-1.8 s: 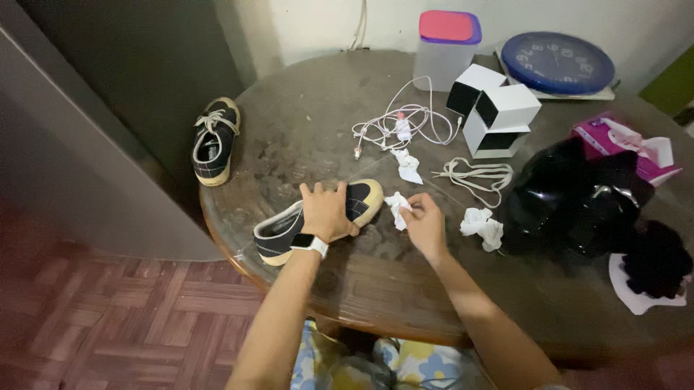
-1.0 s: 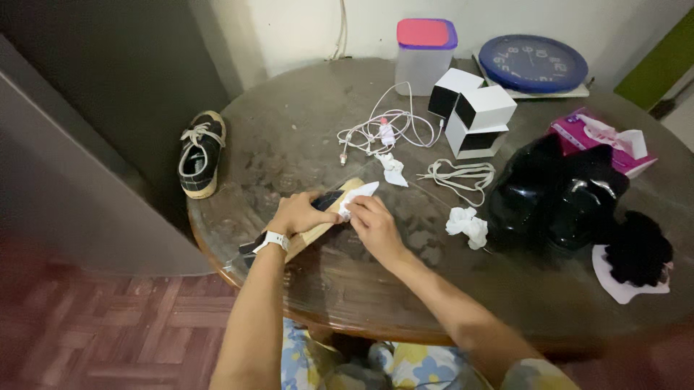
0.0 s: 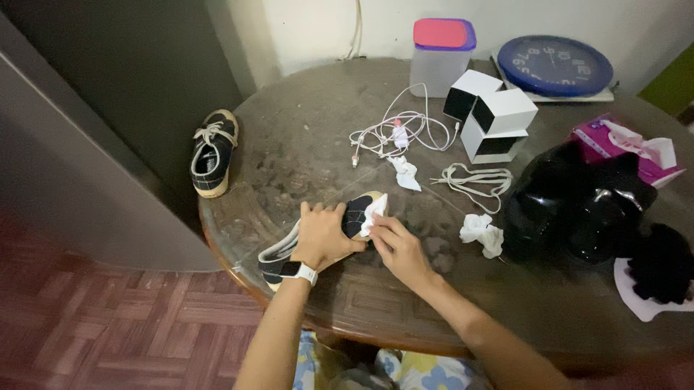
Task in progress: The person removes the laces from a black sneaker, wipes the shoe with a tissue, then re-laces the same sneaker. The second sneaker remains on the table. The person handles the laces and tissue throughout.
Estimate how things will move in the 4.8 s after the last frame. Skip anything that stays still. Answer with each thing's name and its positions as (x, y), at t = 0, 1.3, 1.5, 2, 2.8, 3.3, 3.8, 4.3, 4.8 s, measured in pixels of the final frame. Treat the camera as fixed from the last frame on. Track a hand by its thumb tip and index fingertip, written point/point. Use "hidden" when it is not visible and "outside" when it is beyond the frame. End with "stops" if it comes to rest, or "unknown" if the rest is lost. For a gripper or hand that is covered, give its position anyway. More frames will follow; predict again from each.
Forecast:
black sneaker without laces: (321, 238) (333, 248) (337, 254) (335, 248) (342, 245) (343, 222) (362, 208) (373, 204) (370, 212)
white wiping tissue: (374, 213) (367, 195) (331, 217) (341, 200) (390, 206) (390, 216) (389, 225) (357, 215) (418, 183)
left hand: (365, 247)/(340, 217) (335, 258)/(312, 244) (322, 264)/(318, 253) (323, 257)/(325, 234) (324, 262)/(325, 237) (307, 207)/(287, 196) (354, 240)/(341, 202) (355, 236)/(347, 206) (357, 246)/(350, 211)
right hand: (373, 236)/(371, 227) (376, 203)/(372, 197) (347, 233)/(340, 228) (356, 226)/(348, 226) (395, 219)/(385, 203) (352, 246)/(378, 252) (403, 216)/(393, 203) (367, 225)/(364, 218) (426, 189)/(423, 191)

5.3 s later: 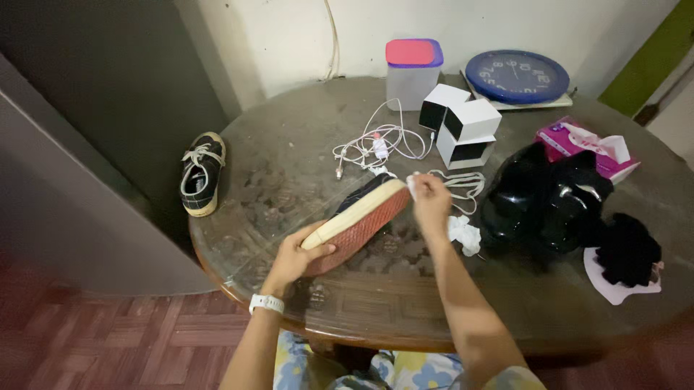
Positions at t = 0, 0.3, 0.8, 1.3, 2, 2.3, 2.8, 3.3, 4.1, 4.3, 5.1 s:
black sneaker without laces: (356, 221) (365, 218) (345, 203) (331, 201) (356, 215) (359, 217) (307, 193) (403, 195) (397, 193) (376, 195) (432, 187)
white wiping tissue: (413, 185) (404, 183) (352, 221) (386, 198) (420, 226) (391, 180) (339, 218) (345, 221) stops
small crumpled white tissue: (380, 170) (380, 170) (380, 170) (380, 170) (380, 170) (386, 172) (333, 201) stops
crumpled white tissue wad: (464, 234) (464, 234) (464, 234) (464, 234) (424, 233) (393, 184) (339, 222) (345, 223) stops
left hand: (335, 248)/(330, 222) (335, 237)/(343, 230) (319, 221)/(338, 221) (320, 235)/(302, 209) (373, 260)/(348, 217) (365, 263)/(326, 220) (334, 230)/(280, 213) (421, 237)/(377, 204) (422, 232)/(374, 206) (399, 234)/(352, 211) (450, 219)/(411, 191)
right hand: (417, 181)/(413, 177) (405, 181)/(401, 171) (363, 227)/(351, 221) (391, 203)/(386, 194) (432, 235)/(423, 223) (396, 190)/(396, 166) (344, 223)/(342, 198) (440, 213)/(443, 205) (442, 201)/(448, 171) (438, 195)/(445, 170) (471, 173)/(472, 170)

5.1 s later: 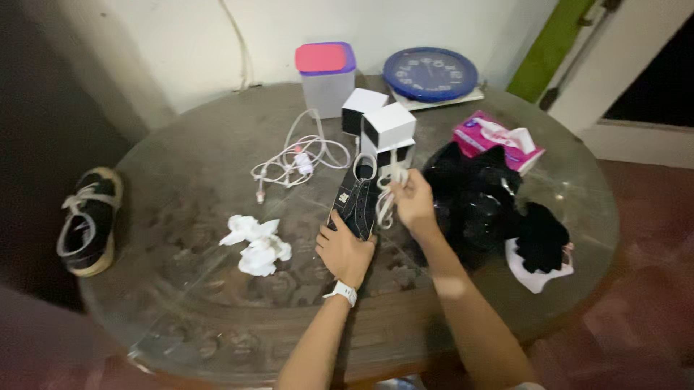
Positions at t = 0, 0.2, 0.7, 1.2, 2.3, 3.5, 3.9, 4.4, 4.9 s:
black sneaker without laces: (357, 200) (366, 201) (391, 201) (393, 192) (393, 202) stops
black sneaker with laces: (90, 221) (90, 221) (90, 221) (90, 221) (90, 221) (91, 219) (104, 235) (175, 283) (246, 298)
white wiping tissue: (262, 256) (262, 256) (262, 256) (262, 256) (254, 256) (261, 254) (259, 255) (271, 254) (320, 264)
small crumpled white tissue: (247, 230) (247, 230) (247, 230) (247, 230) (247, 230) (247, 230) (247, 230) (254, 233) (287, 244)
crumpled white tissue wad: (264, 258) (264, 258) (264, 258) (264, 258) (257, 258) (265, 255) (262, 255) (274, 255) (324, 265)
loose bundled white shoelace: (390, 193) (392, 196) (404, 197) (397, 197) (325, 182) (338, 196) stops
threaded white shoelace: (87, 200) (87, 200) (87, 200) (87, 200) (87, 200) (87, 200) (97, 213) (181, 271) (248, 293)
left hand: (375, 236)/(331, 211) (386, 237)/(347, 211) (404, 240)/(375, 205) (392, 243)/(373, 188) (280, 270)/(273, 259) (129, 251)/(77, 237) (133, 264)/(104, 262) (108, 332)/(101, 340) (154, 291)/(152, 287)
right hand: (393, 183)/(394, 179) (395, 193)/(396, 192) (405, 194)/(405, 193) (397, 198)/(397, 197) (317, 195)/(322, 181) (228, 262)/(234, 234) (227, 261)/(234, 231) (251, 252)/(245, 243) (292, 257)/(283, 247)

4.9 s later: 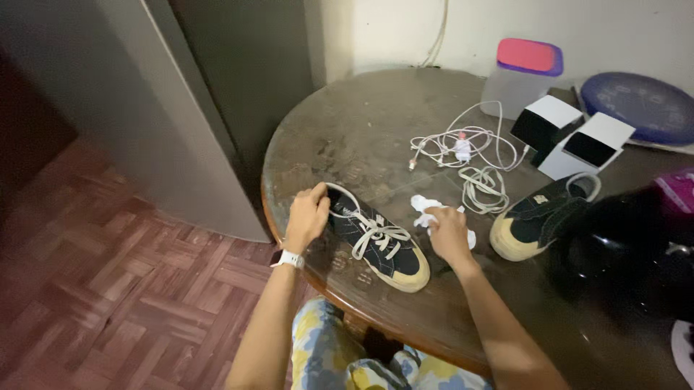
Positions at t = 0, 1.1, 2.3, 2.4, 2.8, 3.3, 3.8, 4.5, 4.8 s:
threaded white shoelace: (377, 235) (370, 218) (354, 220) (359, 218) (348, 223) (339, 215) (371, 213) (375, 216) (381, 222)
left hand: (326, 198)/(323, 195) (357, 222)/(360, 211) (314, 202)/(297, 207) (340, 221)/(324, 210) (347, 225)/(343, 228) (291, 204)/(297, 214) (353, 232)/(347, 223) (373, 214)/(371, 213) (371, 215)/(375, 206)
right hand: (429, 221)/(424, 209) (374, 218)/(377, 210) (370, 220)/(377, 210) (370, 220)/(377, 211) (372, 226)/(357, 205) (370, 225)/(359, 205) (408, 201)/(397, 199) (377, 221)/(377, 212) (384, 215)/(384, 213)

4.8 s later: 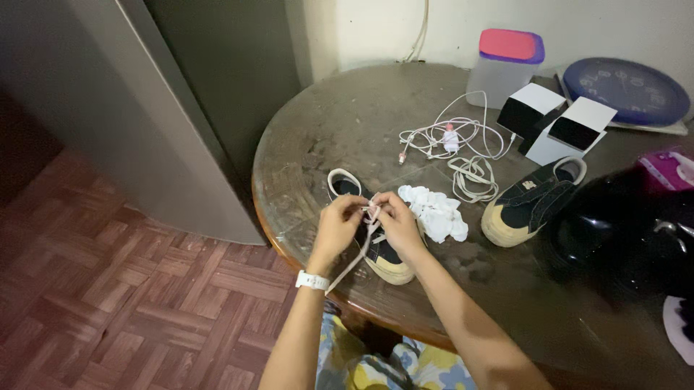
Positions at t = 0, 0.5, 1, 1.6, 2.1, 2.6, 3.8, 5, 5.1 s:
threaded white shoelace: (371, 217) (369, 215) (365, 214) (368, 207) (364, 217) (352, 208) (373, 220) (378, 211) (384, 220)
left hand: (360, 209)/(364, 200) (364, 212)/(360, 203) (358, 213)/(359, 209) (287, 198)/(312, 217) (305, 217)/(294, 200) (344, 203)/(345, 194) (348, 205)/(345, 199) (354, 214)/(350, 194) (353, 213)/(347, 198)
right hand: (373, 209)/(373, 207) (379, 213)/(378, 211) (374, 221)/(370, 208) (433, 205)/(432, 191) (412, 211)/(429, 186) (358, 217)/(358, 214) (387, 231)/(397, 238) (393, 240)/(394, 235) (419, 255)/(420, 254)

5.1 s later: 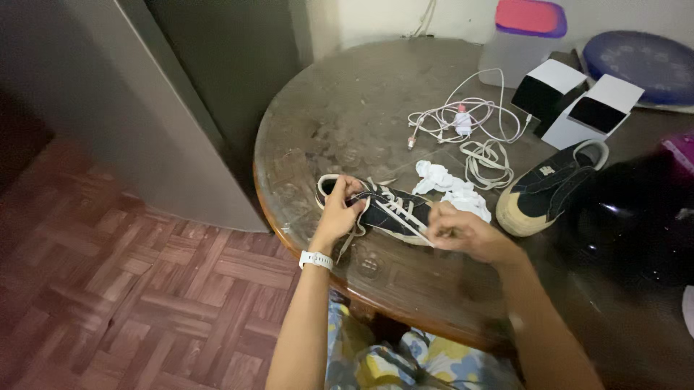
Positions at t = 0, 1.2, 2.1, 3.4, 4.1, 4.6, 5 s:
threaded white shoelace: (397, 211) (393, 218) (394, 205) (388, 208) (378, 201) (376, 201) (374, 186)
left hand: (363, 203)/(358, 188) (365, 191)/(368, 181) (362, 190)/(366, 182) (357, 212)/(357, 207) (363, 223)/(354, 210) (359, 220)/(351, 211) (349, 189)/(344, 192)
right hand: (434, 248)/(435, 246) (422, 281)/(427, 276) (410, 207)/(414, 215) (393, 179)/(397, 196) (383, 181)/(388, 203) (380, 193)/(385, 198) (387, 191)/(397, 186)

